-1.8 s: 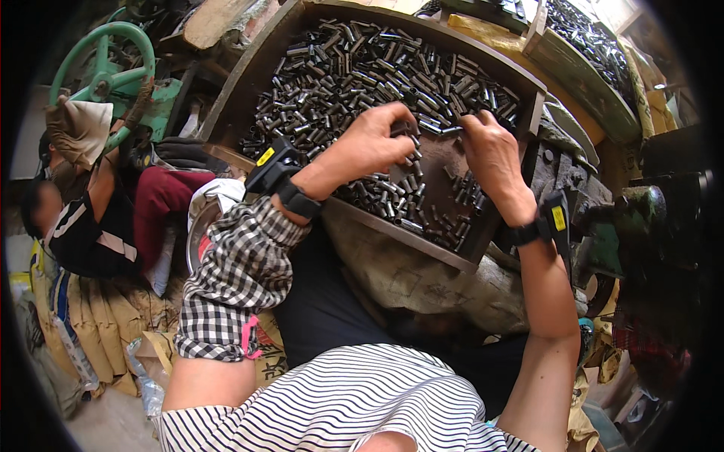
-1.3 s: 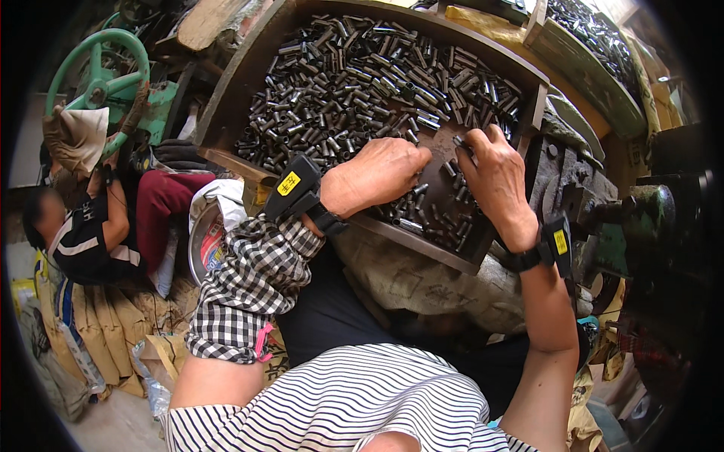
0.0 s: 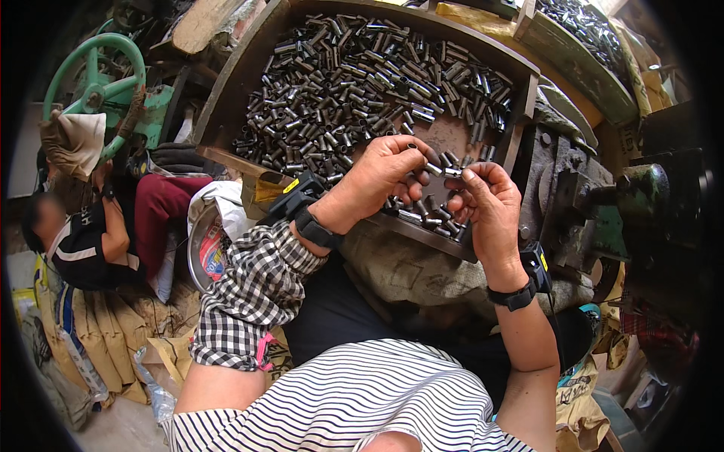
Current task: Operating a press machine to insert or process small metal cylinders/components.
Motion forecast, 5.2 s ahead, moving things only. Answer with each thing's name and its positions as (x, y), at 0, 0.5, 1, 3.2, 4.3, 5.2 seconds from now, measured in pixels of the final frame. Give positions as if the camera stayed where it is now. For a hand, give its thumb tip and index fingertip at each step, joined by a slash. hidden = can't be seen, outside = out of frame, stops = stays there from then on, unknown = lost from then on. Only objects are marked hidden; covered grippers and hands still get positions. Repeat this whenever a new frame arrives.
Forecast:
green press handwheel wrapped with red plaid cloth: (662, 337) (662, 337) (662, 337) (670, 342) (669, 352) (660, 343)
short metal sleeve: (433, 169) (439, 168) (452, 177) (554, 182) (554, 184) hidden
small metal pin: (454, 173) (454, 172) (463, 180) (558, 185) (558, 186) hidden
left hand: (423, 153)/(431, 157) (431, 153)/(436, 157) (449, 170)/(448, 173) (556, 185)/(553, 181) (556, 185)/(554, 179) (248, 119)/(232, 91)

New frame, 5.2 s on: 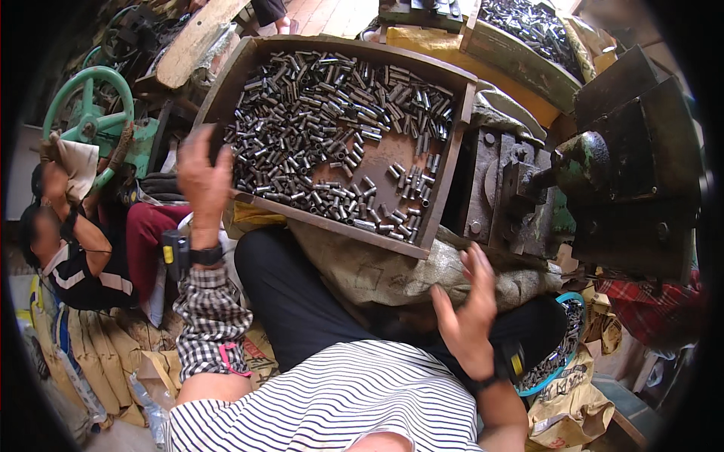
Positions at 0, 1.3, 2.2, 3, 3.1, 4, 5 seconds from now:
small metal pin: hidden hidden hidden hidden hidden (421, 202) (436, 187)
left hand: (226, 148)/(211, 125) (206, 167)/(185, 148) (389, 197)/(379, 185) (393, 197)/(389, 189) (393, 197)/(388, 188) (418, 181)/(420, 179) (414, 176)/(420, 175)
right hand: (434, 290)/(474, 250) (426, 231)/(452, 211) (431, 177)/(428, 167) (431, 141)/(429, 137) (429, 147)/(428, 145) (422, 206)/(426, 200) (448, 186)/(446, 184)

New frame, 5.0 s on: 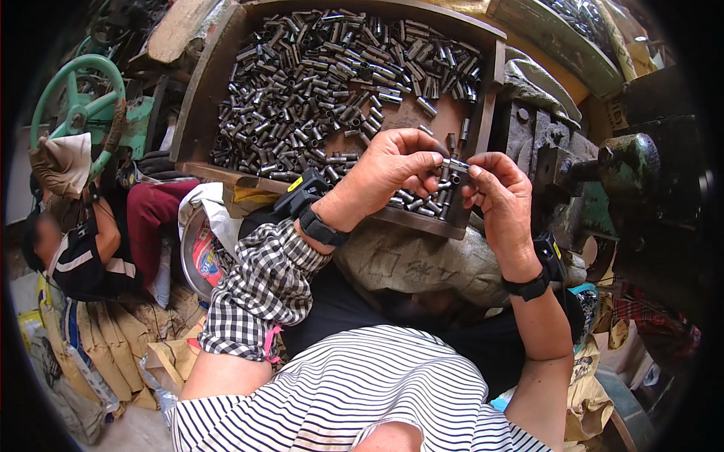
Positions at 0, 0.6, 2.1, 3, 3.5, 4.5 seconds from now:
short metal sleeve: (447, 163) (447, 171) hidden (426, 148) (433, 156) hidden
small metal pin: (462, 167) (457, 176) (454, 179) (463, 168) (464, 177) (455, 188)
short metal sleeve: hidden hidden hidden (446, 164) (455, 172) (447, 186)
left hand: (438, 154)/(443, 152) (444, 167)/(444, 161) (400, 146)/(397, 141) (440, 159)/(444, 157) (450, 172)/(449, 167) (444, 181)/(444, 179)
right hand: (476, 167)/(473, 164) (473, 173)/(471, 169) (461, 187)/(466, 178) (481, 167)/(478, 166) (478, 173)/(476, 173) (463, 185)/(460, 182)

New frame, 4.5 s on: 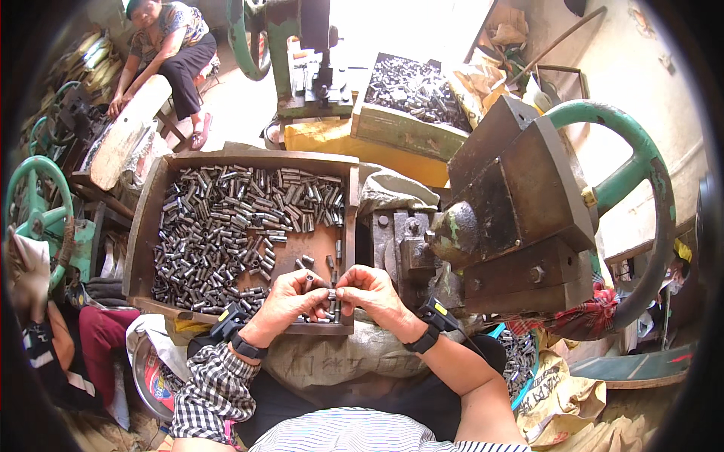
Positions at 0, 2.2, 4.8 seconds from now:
green press handwheel wrapped with red plaid cloth: (654, 215) (596, 298) (516, 319)
small metal pin: (335, 294) (405, 250) hidden
short metal sleeve: (329, 294) (400, 251) hidden
left hand: (325, 291)/(326, 289) (401, 251)/(399, 248) (277, 294)/(278, 291)
right hand: (340, 290)/(338, 288) (618, 292)/(632, 266) (288, 238)/(286, 235)

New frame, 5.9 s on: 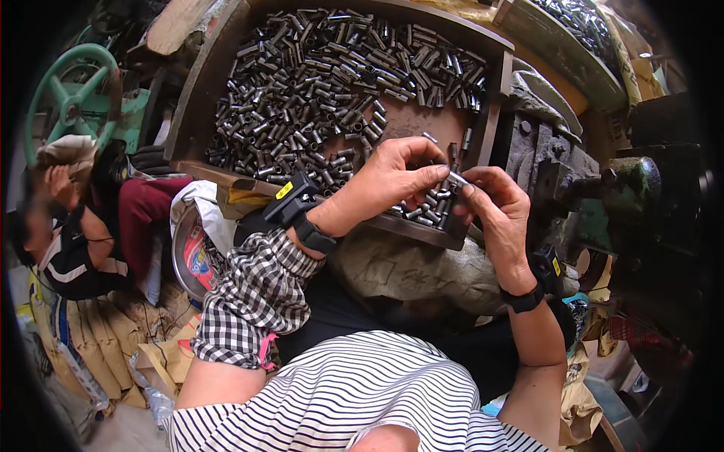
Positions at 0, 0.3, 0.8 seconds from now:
right hand: (468, 187)/(464, 180) (476, 180)/(474, 173) (476, 181)/(478, 174)

